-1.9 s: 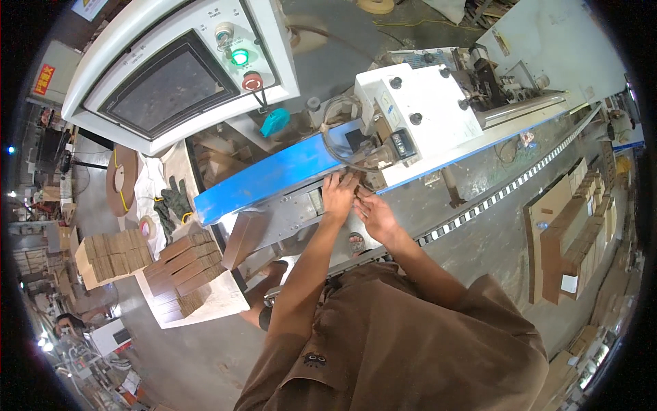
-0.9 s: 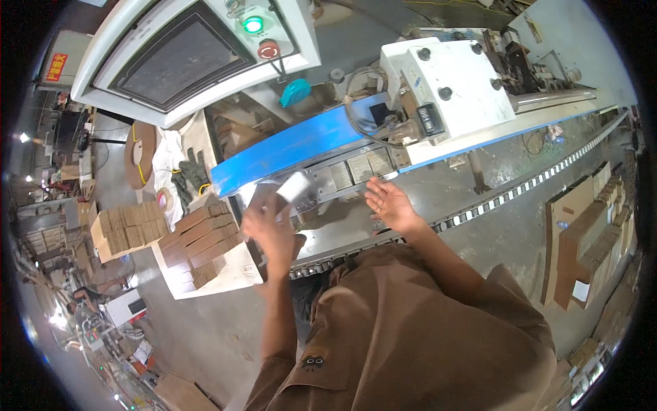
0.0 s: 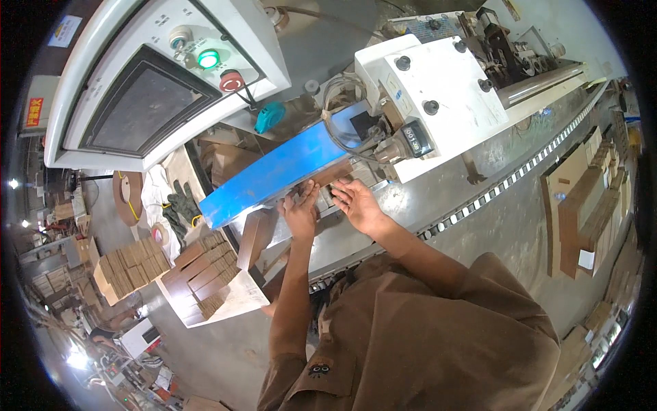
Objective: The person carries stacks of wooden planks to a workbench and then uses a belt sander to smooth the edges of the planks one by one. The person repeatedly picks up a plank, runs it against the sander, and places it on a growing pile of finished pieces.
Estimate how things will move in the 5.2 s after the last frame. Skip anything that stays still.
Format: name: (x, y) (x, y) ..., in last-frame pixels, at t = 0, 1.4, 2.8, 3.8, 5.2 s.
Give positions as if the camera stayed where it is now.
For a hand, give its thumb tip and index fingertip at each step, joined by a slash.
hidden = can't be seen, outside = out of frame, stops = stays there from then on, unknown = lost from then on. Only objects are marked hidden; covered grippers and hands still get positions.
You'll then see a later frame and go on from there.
brown wooden plank: (251, 238) (254, 232) (328, 176) (362, 164) hidden
brown wooden plank: hidden hidden (253, 238) (253, 238) (326, 177)
left hand: (310, 199)/(316, 186) (256, 243)/(239, 236) (310, 199)/(318, 186) (356, 174)/(360, 164) (318, 190)/(320, 179)
right hand: (349, 183)/(343, 181) (351, 202)/(342, 198) (338, 188)/(336, 185) (374, 202)/(370, 189) (337, 187)/(331, 184)

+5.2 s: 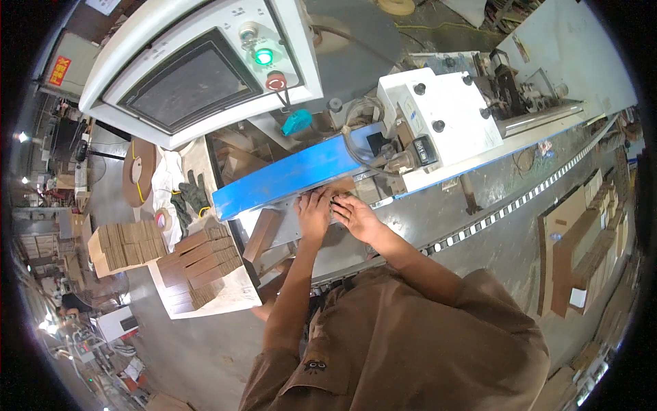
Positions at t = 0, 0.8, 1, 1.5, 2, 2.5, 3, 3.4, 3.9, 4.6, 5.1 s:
brown wooden plank: (336, 188) (350, 183) (367, 177) hidden hidden hidden hidden hidden hidden hidden hidden
brown wooden plank: (261, 234) (261, 234) (261, 234) (261, 234) (263, 225) (332, 199) (339, 186) (345, 186) (371, 180) hidden hidden
brown wooden plank: hidden hidden hidden hidden hidden (263, 232) (263, 232) (263, 232) (263, 232) (264, 229) (327, 200)
left hand: (326, 200)/(330, 189) (337, 200)/(344, 190) (355, 195)/(361, 182) (338, 191)/(342, 181) (267, 236)/(252, 225) (327, 209)/(325, 194) (324, 204)/(329, 192) (326, 205)/(336, 193) (366, 193)/(372, 181) (270, 239)/(252, 231) (320, 213)/(315, 198)
right hand: (344, 198)/(339, 196) (366, 197)/(361, 189) (373, 199)/(371, 187) (378, 215)/(371, 208) (356, 210)/(346, 207) (368, 209)/(361, 207) (343, 201)/(339, 196) (349, 200)/(347, 197) (378, 203)/(376, 192) (369, 211)/(364, 207) (377, 209)/(370, 206)

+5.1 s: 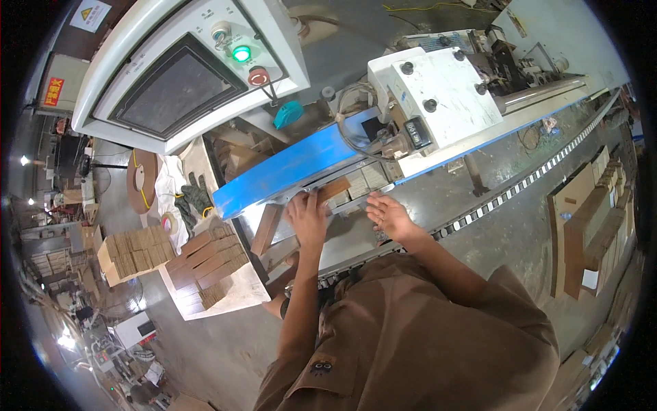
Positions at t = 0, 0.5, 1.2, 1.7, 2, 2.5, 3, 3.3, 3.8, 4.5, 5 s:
brown wooden plank: (327, 191) (336, 177) (351, 173) hidden hidden hidden hidden hidden hidden hidden hidden
brown wooden plank: (266, 229) (266, 229) (266, 229) (266, 229) (269, 226) (275, 226) (340, 176) (340, 176) (350, 174) hidden hidden
left hand: (321, 206)/(315, 190) (318, 198)/(322, 187) (335, 193)/(344, 180) (349, 177)/(352, 170) (281, 226)/(265, 217) (292, 226)/(285, 213) (331, 190)/(330, 178) (323, 197)/(328, 184) (350, 189)/(354, 179) (302, 210)/(288, 200) (279, 231)/(264, 223)
right hand: (379, 197)/(372, 194) (348, 190)/(342, 181) (376, 184)/(366, 171) (382, 197)/(376, 189) (369, 204)/(362, 201) (368, 199)/(361, 197) (354, 186)/(347, 186) (344, 192)/(340, 187) (369, 192)/(362, 175) (387, 196)/(375, 190) (372, 196)/(362, 191)

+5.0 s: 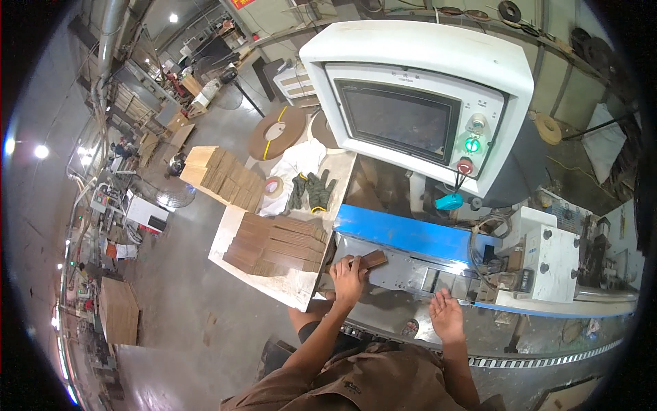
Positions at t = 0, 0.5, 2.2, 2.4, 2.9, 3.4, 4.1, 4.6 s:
brown wooden plank: (365, 262) (436, 267) hidden hidden hidden hidden hidden hidden
brown wooden plank: hidden (365, 264) (365, 264) (364, 261) (446, 269) (448, 268) (467, 279) hidden
left hand: (365, 271)/(360, 257) (424, 272)/(432, 264) (397, 269)/(400, 262) (356, 268)/(352, 256) (427, 274)/(432, 265) (415, 273)/(428, 269) (451, 286)/(462, 280) (402, 282)/(400, 278)
right hand: (448, 299)/(443, 291) (448, 294)/(438, 290) (449, 310)/(448, 305) (445, 302)/(442, 296) (446, 295)/(440, 288) (441, 283)/(438, 278) (459, 300)/(462, 287) (452, 309)/(449, 299)

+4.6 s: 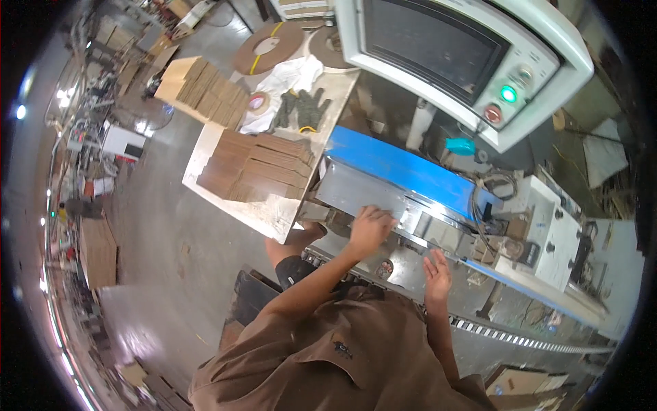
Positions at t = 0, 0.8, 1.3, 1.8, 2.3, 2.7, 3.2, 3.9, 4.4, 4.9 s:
stack of brown wooden planks: (270, 186) (279, 189) (276, 191) (272, 192) (274, 188) (271, 194) (311, 215) (344, 192) (351, 195) (351, 195)
brown wooden plank: hidden hidden hidden hidden hidden hidden hidden hidden (349, 187) (430, 219)
left hand: (394, 223)/(392, 218) (266, 196)/(265, 187) (267, 202)/(271, 197) (243, 196)/(257, 195) (249, 180)/(263, 178) (246, 192)/(260, 190) (279, 216)/(284, 211) (306, 195)/(313, 192) (336, 198)/(340, 177) (417, 223)/(426, 210)
right hand: (441, 262)/(438, 250) (320, 198)/(323, 194) (298, 190)/(306, 190) (287, 190)/(300, 188) (284, 194)/(299, 188) (287, 195)/(305, 190) (331, 215)/(347, 209) (385, 189)/(381, 190) (408, 230)/(392, 226) (438, 249)/(429, 243)

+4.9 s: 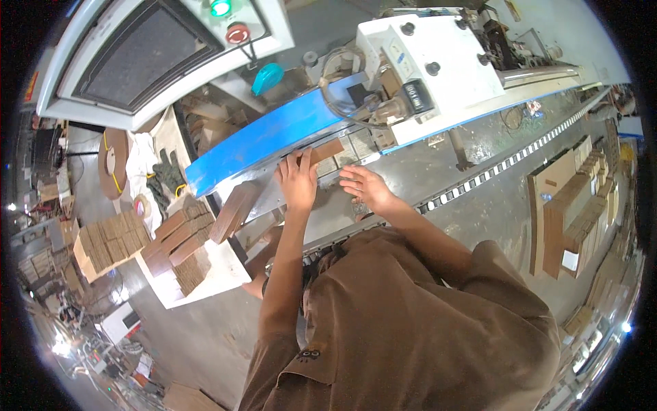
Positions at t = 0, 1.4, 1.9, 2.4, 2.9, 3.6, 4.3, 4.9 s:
brown wooden plank: hidden hidden (236, 205) (329, 143) (330, 141) (352, 134) hidden hidden
left hand: (314, 167)/(308, 151) (312, 168)/(314, 156) (236, 221)/(222, 207) (326, 156)/(320, 141) (307, 165)/(318, 152) (350, 150)/(351, 136) (233, 232)/(207, 226) (240, 219)/(222, 208)
right hand: (354, 167)/(345, 168) (367, 175)/(360, 165) (328, 178)/(314, 177) (351, 164)/(342, 161) (341, 156)/(333, 151) (369, 163)/(362, 154) (263, 194)/(262, 189) (316, 187)/(306, 188)

